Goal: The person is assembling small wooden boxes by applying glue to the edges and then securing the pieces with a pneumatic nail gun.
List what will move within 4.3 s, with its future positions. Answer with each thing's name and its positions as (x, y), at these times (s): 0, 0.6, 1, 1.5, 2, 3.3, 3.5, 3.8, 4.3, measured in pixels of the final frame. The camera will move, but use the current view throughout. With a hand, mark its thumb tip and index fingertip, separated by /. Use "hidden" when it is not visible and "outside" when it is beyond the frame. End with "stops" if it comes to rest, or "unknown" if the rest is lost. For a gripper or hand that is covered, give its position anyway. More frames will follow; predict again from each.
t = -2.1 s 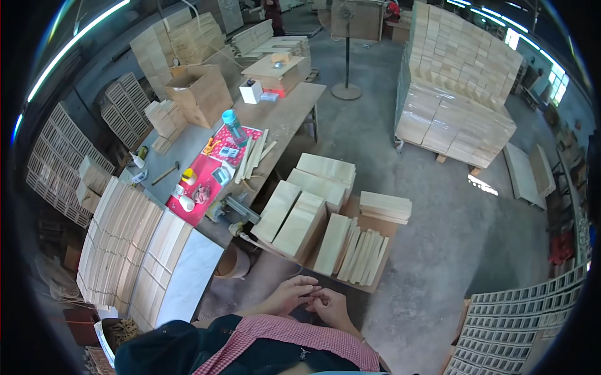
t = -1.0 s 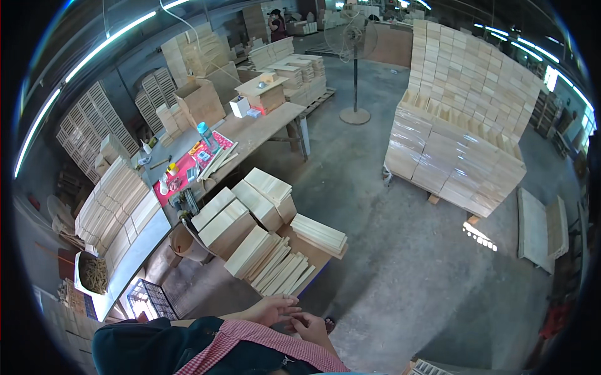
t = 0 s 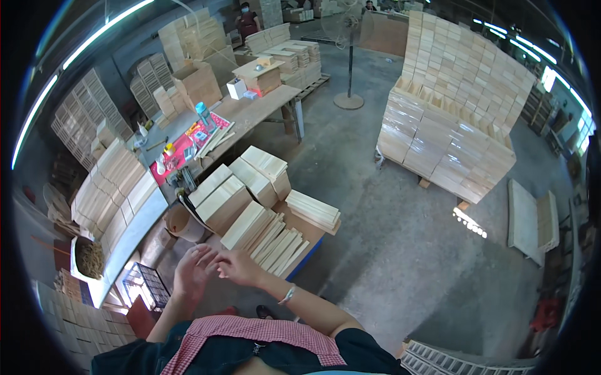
left hand: (196, 253)/(205, 245) (213, 275)/(222, 264) (182, 284)/(190, 277) (190, 343)/(195, 342) (211, 344)/(216, 348) (209, 311)/(211, 314) (187, 304)/(182, 297) (156, 289)/(154, 277) (154, 285)/(158, 282)
right hand: (223, 264)/(218, 265) (248, 279)/(243, 277) (220, 283)/(217, 285) (199, 286)/(199, 288) (168, 253)/(165, 255) (150, 244)/(147, 243) (148, 243)/(145, 243) (146, 243)/(143, 244) (144, 225)/(138, 222)

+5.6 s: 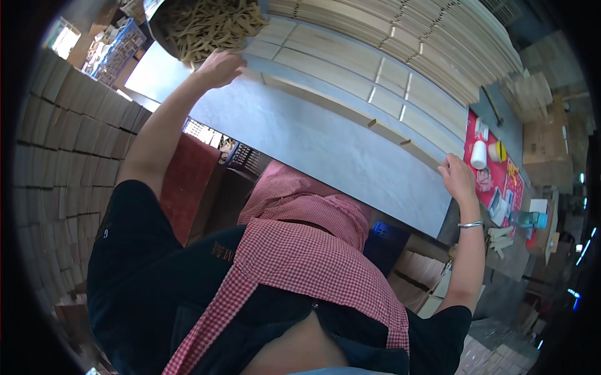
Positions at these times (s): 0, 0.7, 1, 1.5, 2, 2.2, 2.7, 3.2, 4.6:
grooved wooden strip that folds into a box frame: (343, 109) (365, 97) (348, 132) (349, 143) (349, 144) (352, 143) (350, 143) stops
left hand: (236, 72)/(245, 65) (270, 101)/(283, 89) (289, 107)/(300, 94) (309, 120)/(309, 104) (299, 151)/(306, 107) (297, 153)/(306, 107) (300, 152)/(309, 105) (306, 157)/(316, 113) (299, 153)/(311, 106)
right hand: (443, 171)/(447, 164) (405, 152)/(404, 148) (362, 167)/(369, 163) (348, 166)/(356, 163) (347, 166)/(353, 160) (316, 158)/(309, 142) (309, 158)/(294, 144) (236, 73)/(234, 67) (308, 111)/(311, 112)

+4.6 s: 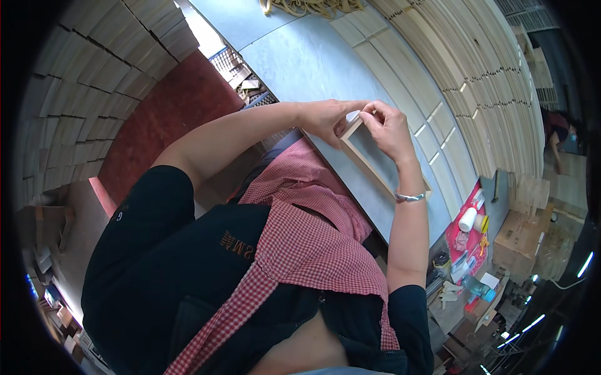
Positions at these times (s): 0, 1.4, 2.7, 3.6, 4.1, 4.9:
white glue bottle with red nozzle: (468, 219) (468, 219) (468, 219) (468, 215) (478, 226) (400, 183)
left hand: (335, 148)/(366, 110) (330, 139)/(359, 102) (336, 130)/(338, 120) (324, 140)/(324, 127) (399, 304)/(414, 294) (348, 194)/(356, 178)
right hand: (366, 116)/(368, 118) (406, 212)/(423, 196) (413, 219)/(416, 208) (466, 214)/(471, 224) (481, 229)/(477, 234) (409, 196)/(420, 181)

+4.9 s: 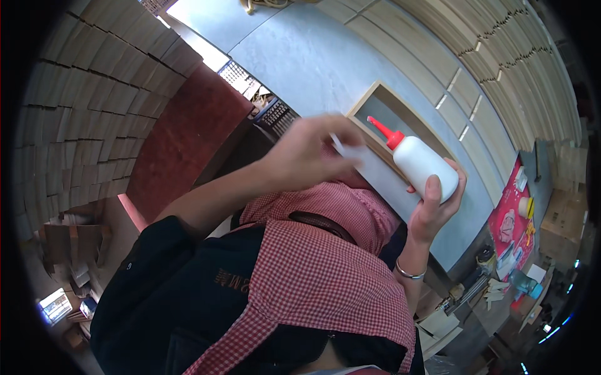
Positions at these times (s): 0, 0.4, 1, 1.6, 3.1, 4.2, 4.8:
white glue bottle with red nozzle: (422, 164) (405, 153) (416, 129) (441, 135) (478, 236) (417, 163) (459, 226)
left hand: (355, 183)/(363, 162) (347, 131)/(349, 113) (343, 132)/(348, 117) (342, 133)/(346, 117) (336, 127)/(336, 111) (343, 128)/(346, 113) (340, 127)/(341, 112)
right hand: (434, 178)/(448, 159) (413, 164)/(436, 147) (420, 139)/(440, 131) (444, 142)/(460, 142) (482, 240)/(488, 240) (423, 165)/(441, 156) (468, 229)/(477, 222)

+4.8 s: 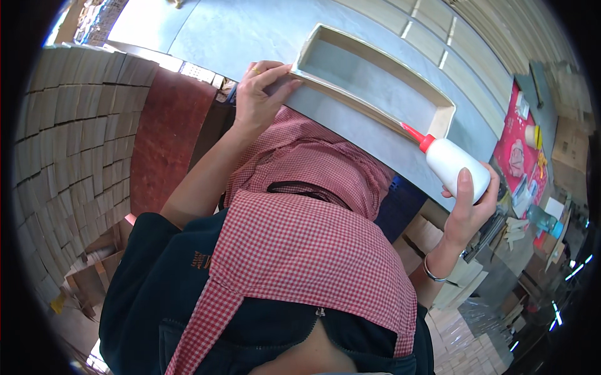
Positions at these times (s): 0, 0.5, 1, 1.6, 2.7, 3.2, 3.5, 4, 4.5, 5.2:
white glue bottle with red nozzle: (454, 168) (478, 194) (516, 138) (512, 126) stops
thin rectangular wooden panel: hidden hidden hidden hidden hidden hidden hidden (420, 312) (405, 303) (428, 296)
left hand: (297, 84)/(294, 68) (292, 82)/(289, 67) (279, 89)/(278, 74) (303, 85)/(301, 70) (273, 91)/(275, 72) (432, 214)/(447, 200) (477, 364)/(477, 366) outside outside (417, 208)/(430, 203)
right hand: (468, 170)/(478, 160) (489, 197)/(494, 191) (512, 135)/(515, 151) (313, 105)/(305, 63) (496, 117)/(503, 111) (509, 154)/(511, 157) (515, 173)/(520, 177) (436, 274)/(441, 276) (403, 300)/(403, 309) (442, 278)/(432, 292)

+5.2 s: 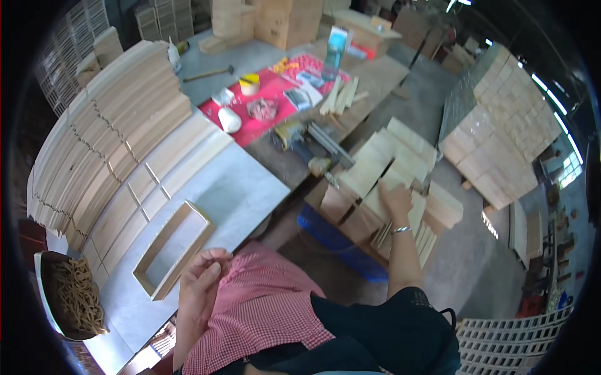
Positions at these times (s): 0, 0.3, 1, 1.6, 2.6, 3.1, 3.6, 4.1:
thin rectangular wooden panel: (398, 199) (402, 199) (195, 249) (155, 249) (165, 258) (170, 257) (164, 253) (169, 249)
left hand: (218, 266)/(221, 252) (202, 279)/(203, 266) (169, 268)/(178, 259) (157, 299)/(156, 295) (160, 299)/(157, 298) (159, 304)/(158, 305) stops
right hand: (382, 182)/(401, 189) (381, 182)/(400, 187) (249, 263)/(214, 225) (208, 228)/(169, 213) (204, 232)/(173, 224) (202, 241)/(177, 229) (190, 237)/(171, 215) (240, 208)/(237, 200)

